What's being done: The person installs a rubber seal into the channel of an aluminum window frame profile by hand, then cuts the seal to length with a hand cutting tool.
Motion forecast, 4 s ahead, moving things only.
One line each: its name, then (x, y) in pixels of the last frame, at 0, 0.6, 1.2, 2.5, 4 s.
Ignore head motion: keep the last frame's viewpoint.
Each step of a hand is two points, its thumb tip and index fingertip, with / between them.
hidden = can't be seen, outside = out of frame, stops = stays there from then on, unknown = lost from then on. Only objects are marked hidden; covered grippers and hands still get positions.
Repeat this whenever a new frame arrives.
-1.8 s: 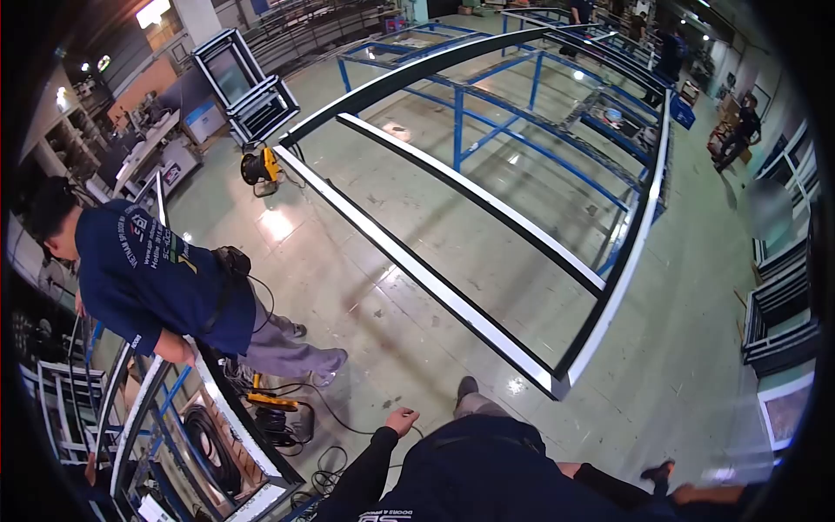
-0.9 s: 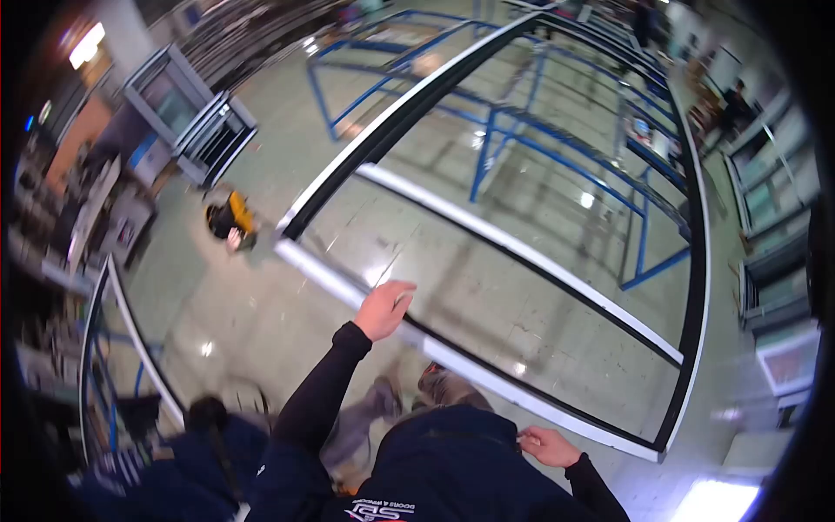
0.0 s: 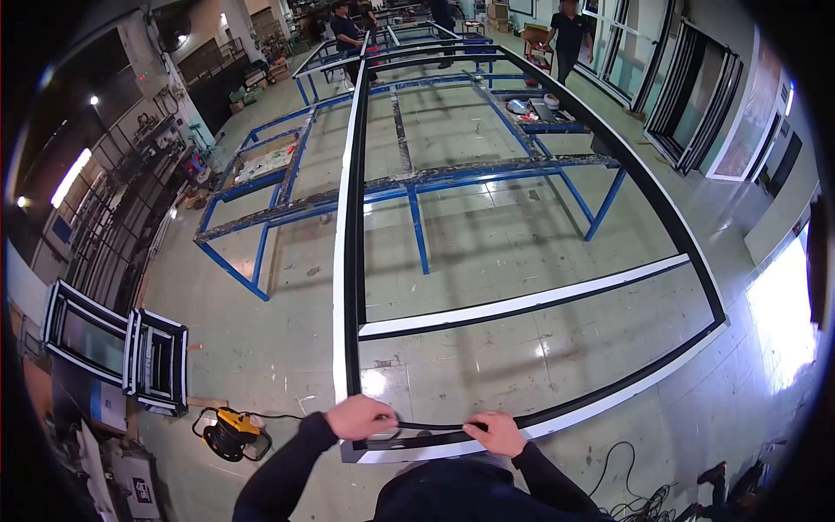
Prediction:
black rubber seal strip: (429, 427) (400, 442) (424, 437) (449, 432) (492, 424)
left hand: (394, 424)/(392, 421) (364, 454)/(356, 449) (412, 444)/(405, 441) (434, 440)/(429, 437) (480, 432)/(472, 433)
right hand: (469, 429)/(472, 423) (422, 449)/(427, 444) (424, 443)/(430, 438) (443, 441)/(464, 437) (502, 421)/(519, 419)

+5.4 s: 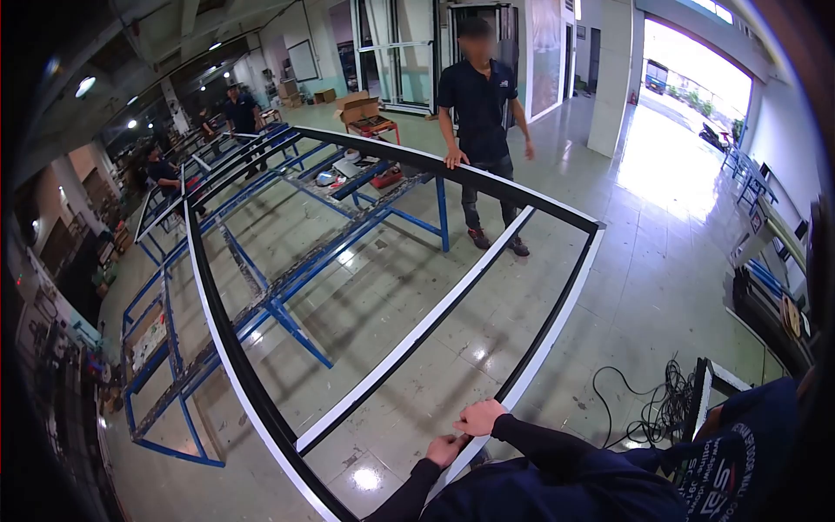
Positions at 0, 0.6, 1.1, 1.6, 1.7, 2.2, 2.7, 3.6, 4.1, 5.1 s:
black rubber seal strip: (465, 438) (411, 479) (446, 457) (429, 478) (432, 479) (432, 476) (435, 473) (435, 476) (432, 483) (413, 498)
left hand: (466, 437)/(457, 448) (420, 482)/(422, 482) (414, 482)/(416, 482) (420, 483)/(422, 482) (425, 482)/(426, 484) (429, 478)/(424, 481) (428, 479)/(421, 486) (428, 481)/(422, 490) (423, 491)/(418, 497) (404, 506)/(402, 505)
right hand: (457, 426)/(470, 425) (426, 480)/(435, 468) (469, 439)/(477, 424) (499, 347)/(511, 307) (539, 318)/(561, 285) (554, 372)/(572, 354) (442, 474)/(443, 463) (443, 465)/(444, 458) (440, 475)/(442, 468) (422, 488)/(424, 481)

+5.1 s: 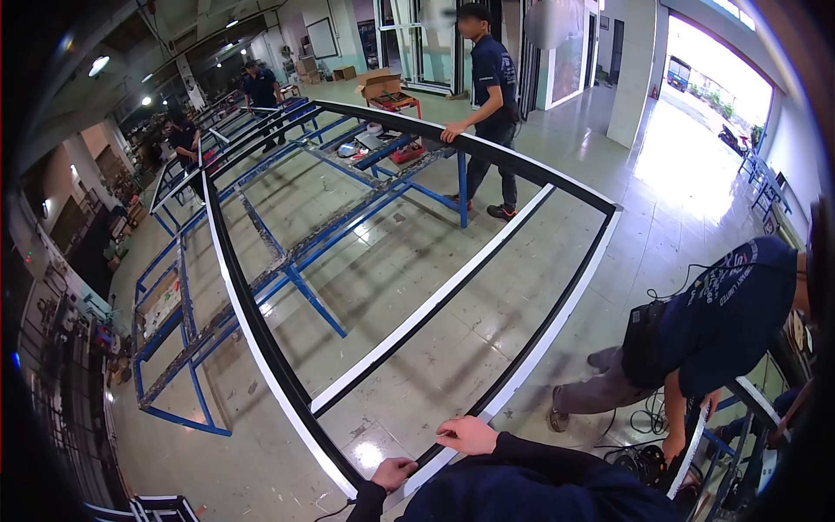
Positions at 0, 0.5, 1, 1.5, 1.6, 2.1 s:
black rubber seal strip: (428, 454) (432, 452) (438, 444) (518, 345) (529, 329) (566, 266)
left hand: (417, 465)/(415, 465) (429, 452)/(415, 464) (429, 452)/(415, 465) unknown
right hand: (440, 441)/(442, 435) (431, 452)/(433, 449) (450, 441)/(448, 436) unknown

